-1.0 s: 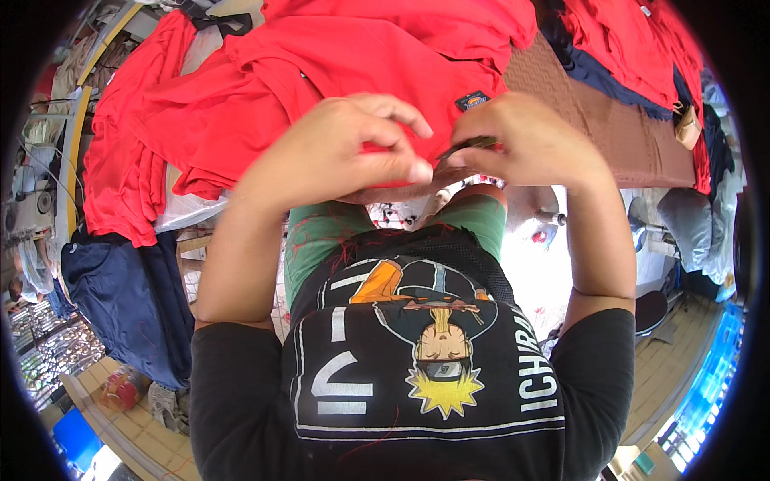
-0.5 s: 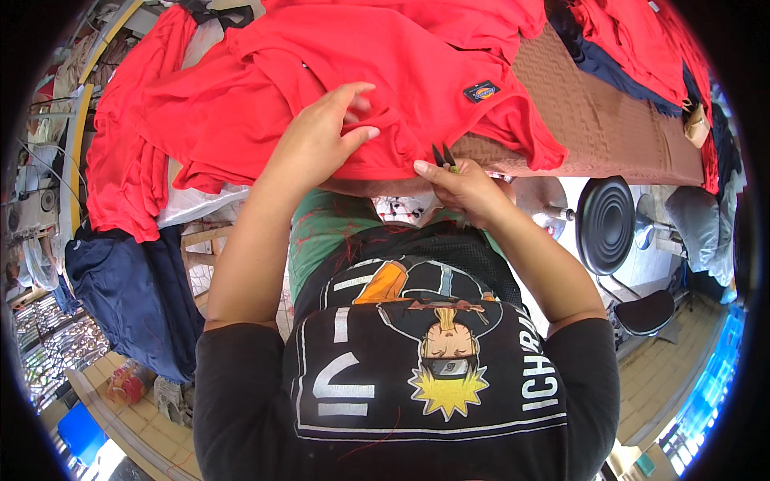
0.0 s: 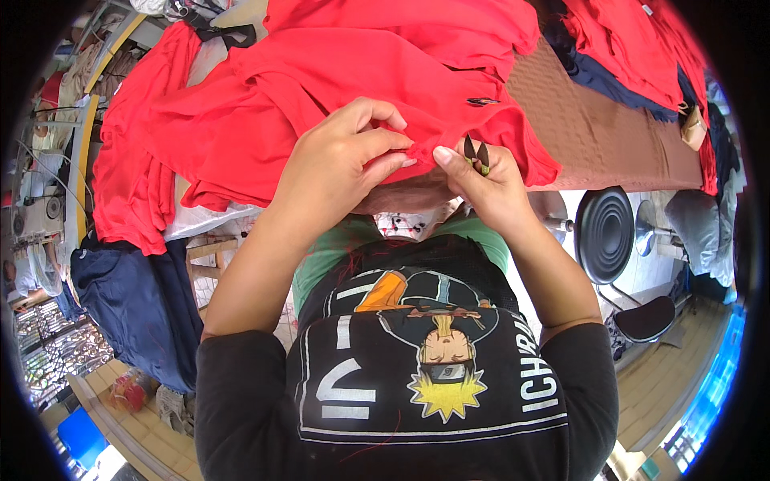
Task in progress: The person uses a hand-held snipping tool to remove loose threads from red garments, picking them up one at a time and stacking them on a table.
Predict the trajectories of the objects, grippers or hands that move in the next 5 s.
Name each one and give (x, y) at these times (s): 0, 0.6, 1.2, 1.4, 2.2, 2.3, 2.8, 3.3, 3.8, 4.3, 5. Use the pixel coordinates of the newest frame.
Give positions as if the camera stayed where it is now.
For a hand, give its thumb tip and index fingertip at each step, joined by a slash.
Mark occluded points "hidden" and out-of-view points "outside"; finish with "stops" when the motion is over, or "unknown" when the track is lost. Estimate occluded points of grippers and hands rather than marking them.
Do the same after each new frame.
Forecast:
red shirt with dark logo patch: (337, 102) (338, 107) (336, 106) (333, 106) (332, 106) (334, 106) (326, 108) (327, 99) (322, 104) (321, 103) (332, 101)
green-handled thread snips: (478, 160) (473, 152) (451, 181) (429, 204) (447, 158) (452, 159) (489, 147) (518, 139) (476, 145) (524, 126) (486, 98)
left hand: (399, 165)/(405, 141) (407, 143)/(400, 137) (404, 142)/(395, 132) (401, 135)/(393, 128) (404, 144)/(397, 132) (404, 138)/(396, 127) (264, 80)/(309, 88) (397, 146)/(386, 76) (389, 150)/(375, 69) (397, 136)/(417, 98) (425, 150)/(423, 150)
right hand: (436, 154)/(452, 181) (432, 150)/(445, 176) (432, 183)/(433, 155) (431, 192)/(428, 164) (432, 172)/(442, 153) (435, 175)/(442, 154) (466, 151)/(455, 124) (477, 126)/(478, 97) (435, 138)/(433, 117) (470, 123)/(466, 114) (436, 101)/(436, 96)

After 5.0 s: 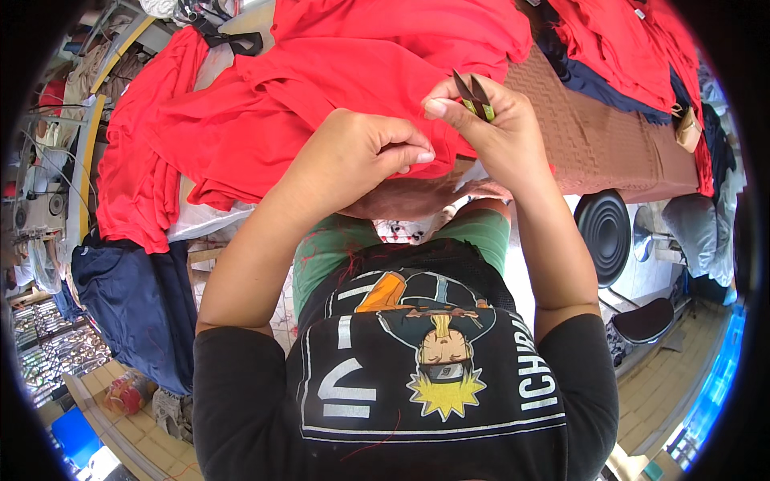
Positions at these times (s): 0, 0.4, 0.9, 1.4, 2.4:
red shirt with dark logo patch: (334, 106) (333, 105) (335, 105) (334, 105) (330, 121)
green-handled thread snips: (478, 102) (479, 124) (461, 152) (448, 151) (518, 123)
left hand: (421, 152)/(419, 152) (419, 134)/(406, 140) (422, 134)/(408, 139) (423, 136)/(413, 137) (381, 200)/(381, 178)
right hand: (431, 105)/(431, 101) (461, 133)/(459, 113) (447, 163)/(447, 147) (442, 161)/(444, 148) (493, 142)/(498, 111)

